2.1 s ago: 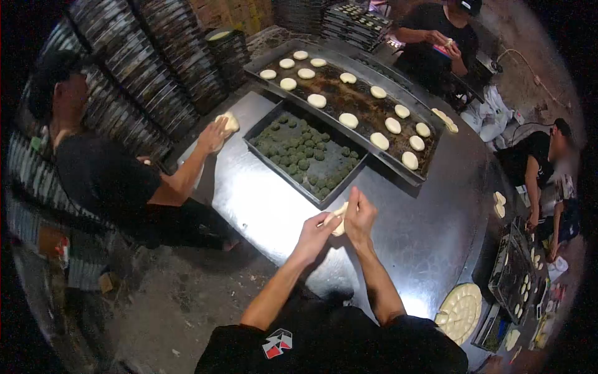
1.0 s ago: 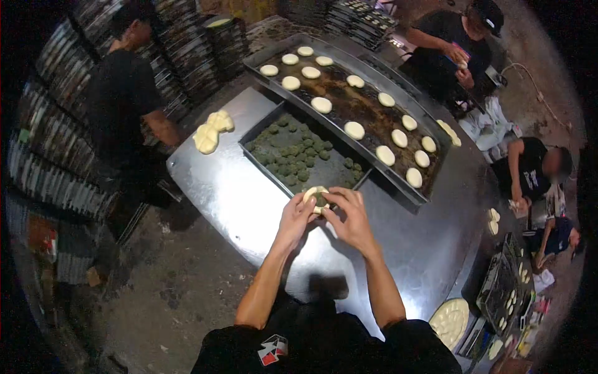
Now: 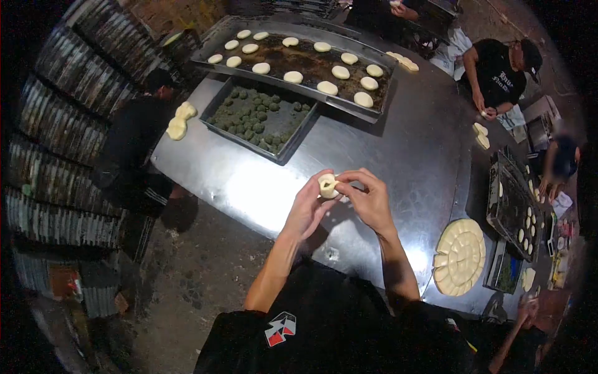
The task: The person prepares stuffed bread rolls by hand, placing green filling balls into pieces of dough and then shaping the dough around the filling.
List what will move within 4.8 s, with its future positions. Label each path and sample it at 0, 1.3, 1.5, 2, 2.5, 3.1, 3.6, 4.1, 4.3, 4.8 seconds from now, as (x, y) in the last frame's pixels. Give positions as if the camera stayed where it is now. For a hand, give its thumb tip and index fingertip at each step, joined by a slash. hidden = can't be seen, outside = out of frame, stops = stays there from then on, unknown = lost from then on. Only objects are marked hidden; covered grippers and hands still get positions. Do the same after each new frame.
pale dough piece: (328, 186) (364, 208) (360, 215) (352, 213) (351, 213) (307, 100) (279, 43) (279, 43) (279, 43) hidden
left hand: (325, 184)/(330, 172) (357, 187)/(355, 182) (320, 193)/(316, 186) (290, 171)/(293, 169) (276, 206)/(279, 203) (245, 188)/(248, 187) (235, 172)/(238, 174) (284, 183)/(287, 179) (340, 220)/(343, 217) (392, 282)/(393, 278)
right hand: (338, 189)/(336, 179) (371, 204)/(371, 200) (368, 208)/(371, 207) (351, 186)/(360, 182) (356, 211)/(358, 203) outside (295, 33)/(295, 30) (405, 228)/(405, 225) (398, 254)/(399, 249) (436, 295)/(439, 291)

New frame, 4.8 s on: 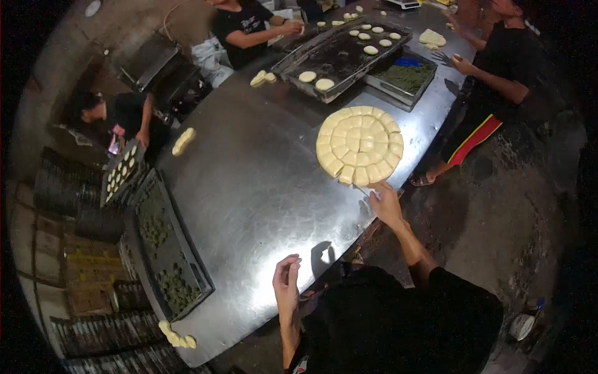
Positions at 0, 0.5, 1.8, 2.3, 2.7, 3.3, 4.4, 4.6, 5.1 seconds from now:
slab of pre-cut dough pieces: (357, 164) (357, 164) (357, 164) (359, 159) (357, 160) (276, 225) (239, 293) stops
pale dough piece: hidden hidden hidden hidden hidden hidden (269, 256) (290, 252) (294, 253)
left hand: (295, 263)/(296, 259) (329, 233)/(332, 228) (325, 144)/(314, 141) (341, 133)/(333, 142) (346, 139)/(342, 139) (248, 239)/(244, 223) (272, 263)/(267, 255) (293, 257)/(283, 251) (299, 256)/(291, 249)
right hand: (371, 194)/(369, 187) (398, 215)/(396, 211) (396, 171)/(401, 166) (380, 141)/(381, 147) (371, 143)/(368, 143) (293, 198)/(283, 203) (276, 258)/(270, 249) (294, 247)/(290, 242) (287, 237)/(295, 242)

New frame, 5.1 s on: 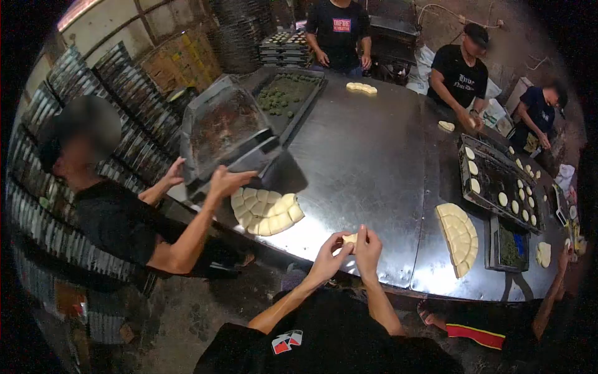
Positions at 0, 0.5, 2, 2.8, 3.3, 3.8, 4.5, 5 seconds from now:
pale dough piece: (350, 240) (355, 236) (226, 173) (314, 191) (312, 199) (293, 171) (332, 200) (341, 217)
left hand: (353, 246)/(353, 236) (338, 210)/(345, 227) (224, 176)/(233, 177) (310, 199)/(316, 186) (308, 199)/(316, 196) (291, 166)/(297, 169) (271, 183)/(277, 180) (290, 211)/(291, 204)
right hand: (362, 227)/(358, 237) (368, 215)/(363, 231) (245, 157)/(246, 152) (314, 195)/(313, 183) (321, 204)/(321, 196) (301, 180)/(301, 174) (381, 109)/(392, 99) (332, 194)/(338, 192)

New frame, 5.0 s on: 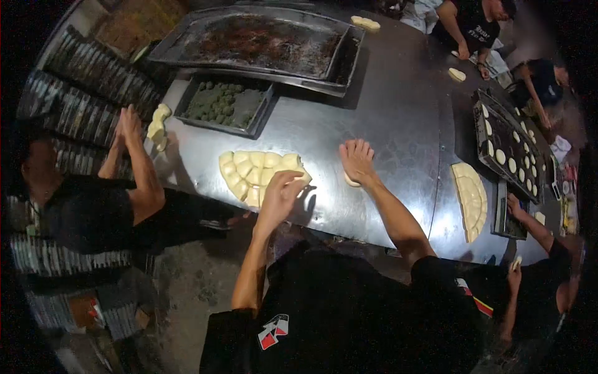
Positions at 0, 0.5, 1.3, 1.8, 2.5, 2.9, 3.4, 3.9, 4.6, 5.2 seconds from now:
pale dough piece: (353, 177) (332, 132) (309, 69) stops
pale dough piece: hidden (300, 172) (328, 126) (292, 152) (222, 134) (288, 128) (336, 176) (310, 170) (316, 134) (364, 175)
green filling ball: hidden hidden hidden hidden (234, 111) (293, 129) hidden hidden hidden hidden
left hand: (299, 184)/(300, 174) (301, 180)/(309, 174) (323, 126)/(326, 118) (298, 157)/(297, 153) (217, 136)/(228, 137) (285, 128)/(295, 129) (331, 181)/(334, 160) (306, 168)/(315, 157) (312, 129)/(319, 128) (262, 186)/(265, 180)
right hand: (342, 150)/(348, 146) (336, 136)/(337, 125) (339, 134)/(339, 127) (303, 115)/(305, 139) (237, 116)/(241, 105) (300, 143)/(297, 118) (346, 178)/(342, 161) (324, 181)/(324, 161) (316, 142)/(318, 134) (374, 132)/(388, 126)

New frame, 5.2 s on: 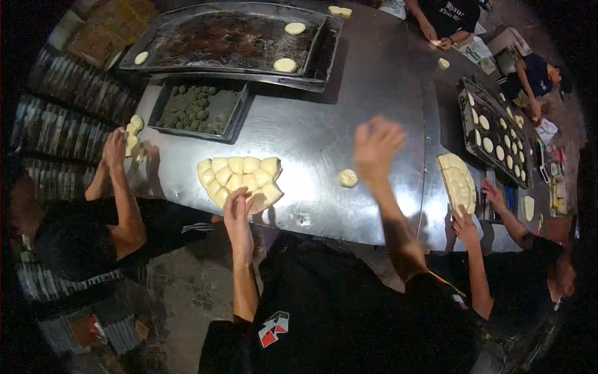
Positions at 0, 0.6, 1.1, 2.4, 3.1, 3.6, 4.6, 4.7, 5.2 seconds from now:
pale dough piece: (348, 178) (346, 177) (291, 29) (287, 42) (298, 46) (296, 47) stops
pale dough piece: hidden (270, 168) (273, 122) (190, 177) (191, 162) (198, 158) (210, 153) stops
left hand: (242, 197)/(245, 189) (270, 168)/(272, 159) (280, 131)/(280, 115) (190, 181)/(193, 180) (190, 165)/(192, 165) (197, 161)/(199, 161) (209, 157)/(209, 151) (212, 156)/(212, 151) (213, 152)/(216, 154)
right hand: (357, 131)/(372, 124) (349, 178)/(349, 170) (295, 35)/(298, 25) (288, 39)/(287, 34) (296, 40)/(300, 39) (289, 40)/(297, 41) (299, 37)/(300, 35) (276, 25)/(275, 21) (205, 124)/(212, 124)

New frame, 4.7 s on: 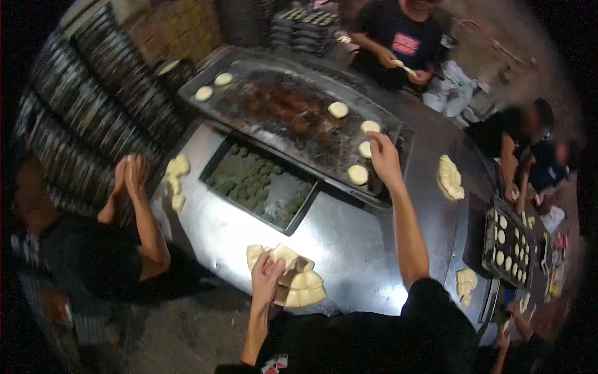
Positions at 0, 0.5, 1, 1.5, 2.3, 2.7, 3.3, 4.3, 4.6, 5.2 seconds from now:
pale dough piece: (282, 256) (280, 254) (264, 240) (343, 260) (352, 291) (339, 271) (391, 293) (379, 288) (377, 264) (327, 152)
green filling ball: hidden hidden (285, 203) (342, 255) (347, 286) hidden hidden hidden hidden hidden
pale dough piece: hidden hidden hidden hidden hidden hidden hidden (320, 288) (334, 300) (308, 253)
left hand: (283, 262)/(280, 252) (282, 256)/(282, 254) (260, 240)/(268, 238) (340, 256)/(343, 251) (348, 290)/(347, 272) (334, 264)/(334, 254) (386, 279)/(388, 272) (322, 296)/(328, 286) (331, 307)/(344, 297) (303, 252)/(302, 240)
right hand: (373, 140)/(370, 133) (280, 225)/(285, 224) (288, 206)/(287, 194) (353, 273)/(353, 246) (358, 301)/(358, 286) (348, 271)/(347, 259) (395, 292)/(395, 287) (383, 280)/(383, 274) (380, 267)/(382, 258) (353, 177)/(352, 172)

